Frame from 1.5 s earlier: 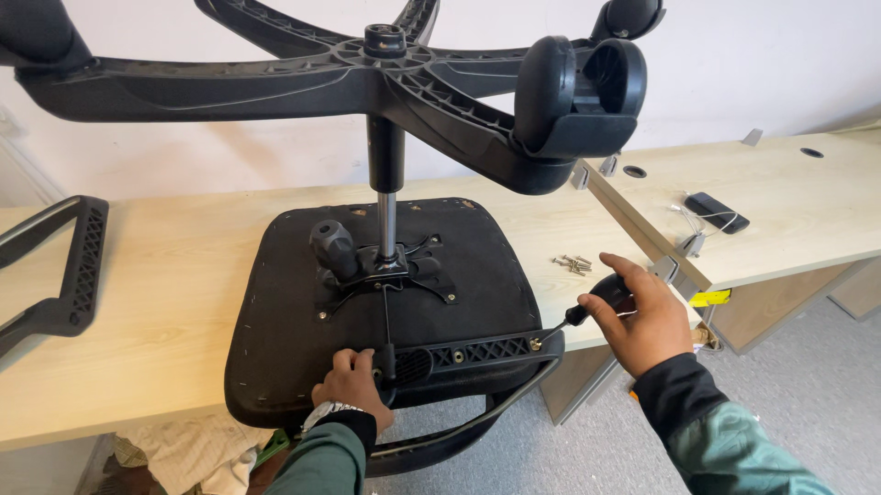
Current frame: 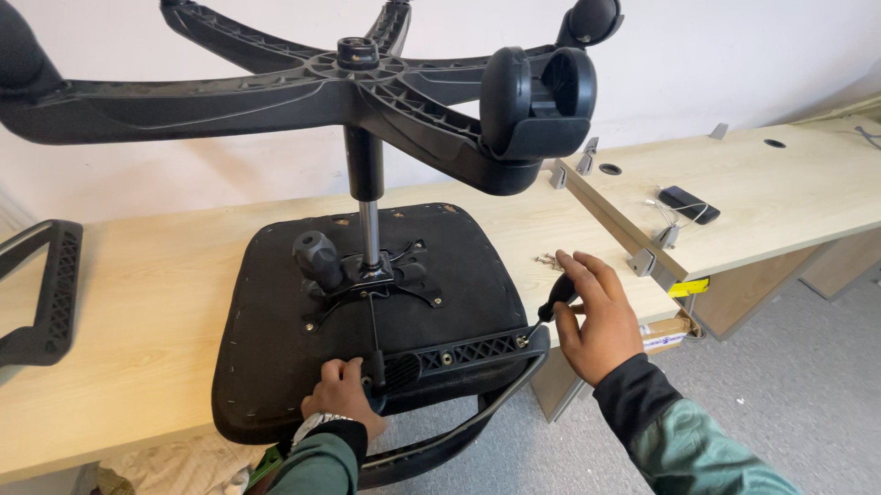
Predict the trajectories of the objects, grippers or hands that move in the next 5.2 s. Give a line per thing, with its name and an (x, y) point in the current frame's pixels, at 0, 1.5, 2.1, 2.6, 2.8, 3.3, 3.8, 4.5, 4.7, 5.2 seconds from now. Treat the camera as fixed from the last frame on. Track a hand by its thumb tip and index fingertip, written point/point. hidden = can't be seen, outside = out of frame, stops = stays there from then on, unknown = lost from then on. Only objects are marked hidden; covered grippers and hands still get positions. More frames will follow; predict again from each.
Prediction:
right hand: (555, 306)/(556, 253) (555, 300)/(570, 261) (566, 305)/(576, 256) (553, 314)/(567, 263) (563, 308)/(585, 244) (561, 309)/(565, 261) (556, 309)/(556, 274) (548, 298)/(568, 265) (550, 299)/(549, 248) (541, 295)/(535, 244)

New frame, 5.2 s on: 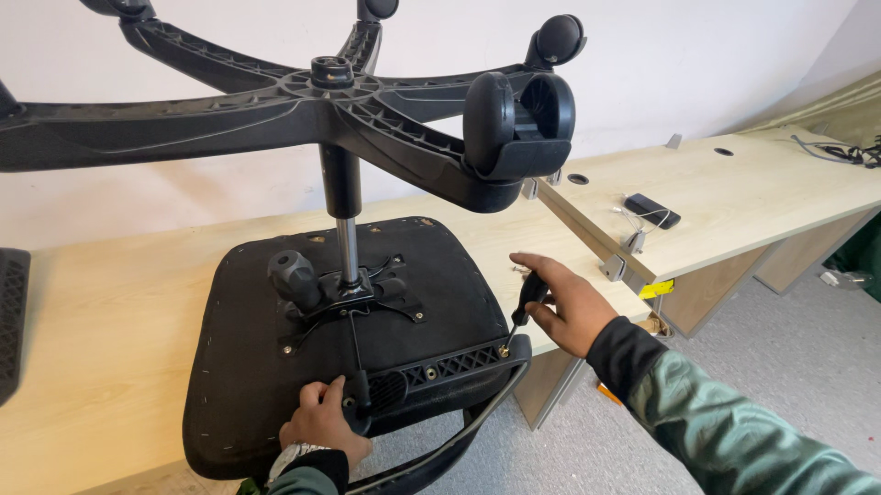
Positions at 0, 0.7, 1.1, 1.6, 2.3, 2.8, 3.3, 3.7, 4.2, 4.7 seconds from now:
right hand: (522, 304)/(513, 254) (514, 297)/(517, 258) (514, 297)/(510, 244) (513, 294)/(515, 258) (521, 288)/(533, 254) (527, 287)/(528, 241) (525, 287)/(532, 251) (517, 288)/(523, 247) (521, 290)/(528, 252) (528, 288)/(538, 251)

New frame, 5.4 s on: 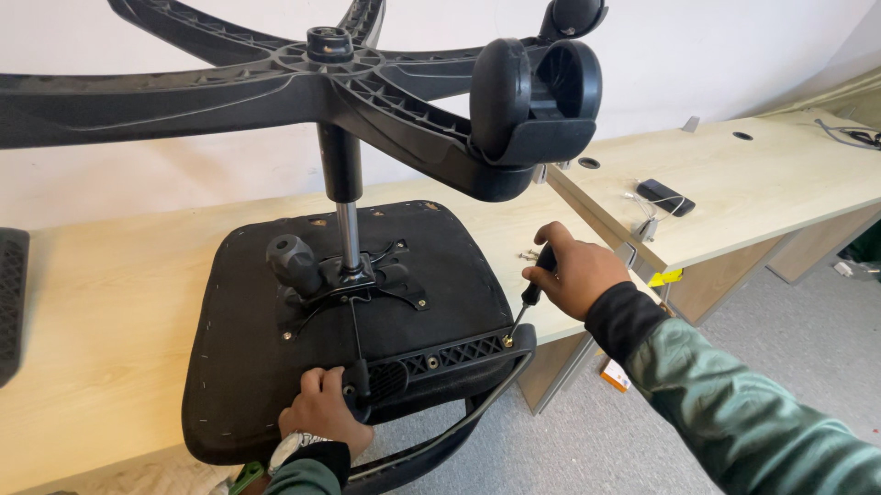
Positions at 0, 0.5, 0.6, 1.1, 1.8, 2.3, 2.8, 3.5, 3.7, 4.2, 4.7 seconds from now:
black-handled screwdriver: (534, 289) (529, 290) (525, 291) (528, 292) (532, 292) (531, 292) (535, 290) (526, 292) (528, 292) (534, 291) (512, 288)
left hand: (359, 430)/(335, 370) (361, 431)/(333, 370) (361, 431)/(334, 370) (361, 433)/(333, 371) (362, 433)/(334, 371) (359, 434)/(334, 371) (361, 432)/(333, 368) (362, 433)/(334, 369) (361, 432)/(335, 369) (369, 429)/(336, 368) (370, 412)/(352, 389)
right hand: (529, 272)/(543, 239) (524, 275)/(527, 235) (524, 279)/(530, 243) (527, 281)/(542, 243) (531, 283)/(538, 242) (526, 280)/(541, 242) (531, 279)/(544, 237) (519, 282)/(533, 241) (530, 284)/(532, 240) (536, 282)/(547, 238) (512, 284)/(508, 235)

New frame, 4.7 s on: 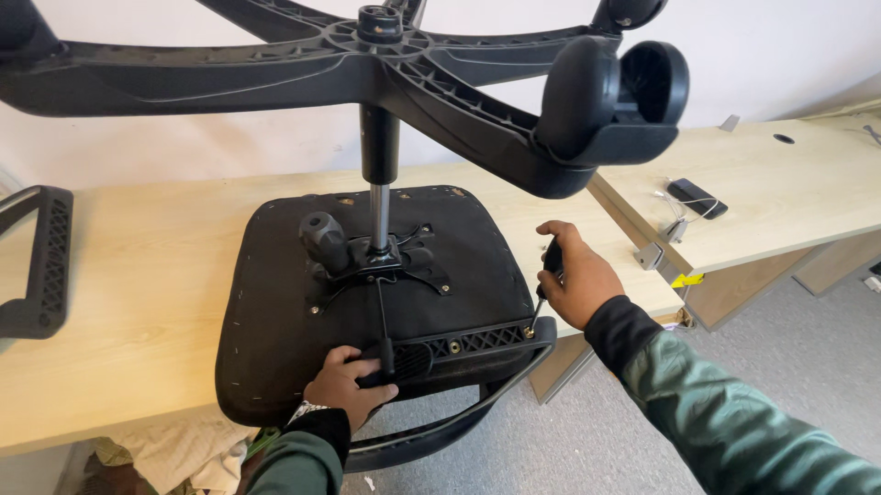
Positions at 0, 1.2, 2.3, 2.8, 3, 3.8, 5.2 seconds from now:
black-handled screwdriver: (545, 283) (550, 286) (554, 284) (559, 289) (561, 291) (547, 288) (560, 299)
left hand: (394, 391)/(376, 367) (372, 414)/(360, 348) stops
right hand: (545, 279)/(546, 230) (554, 280)/(557, 230) (552, 273)/(563, 225) (560, 274)/(573, 231) (558, 276)/(584, 247) (552, 284)/(558, 236) (581, 282)/(578, 248)

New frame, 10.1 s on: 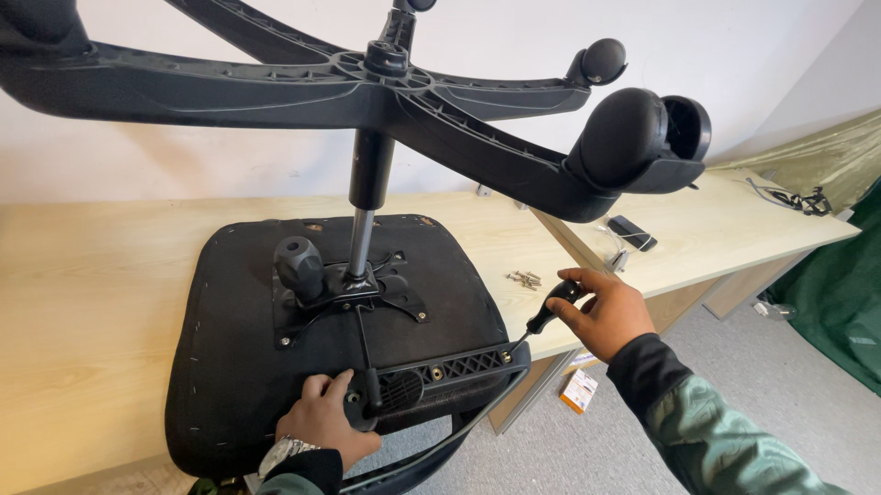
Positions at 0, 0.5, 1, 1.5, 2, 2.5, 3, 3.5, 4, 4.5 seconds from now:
right hand: (559, 307)/(562, 276) (554, 306)/(558, 272) (562, 310)/(553, 272) (559, 308)/(555, 275) (562, 303)/(552, 265) (550, 297)/(551, 267) (560, 299)/(558, 251) stops

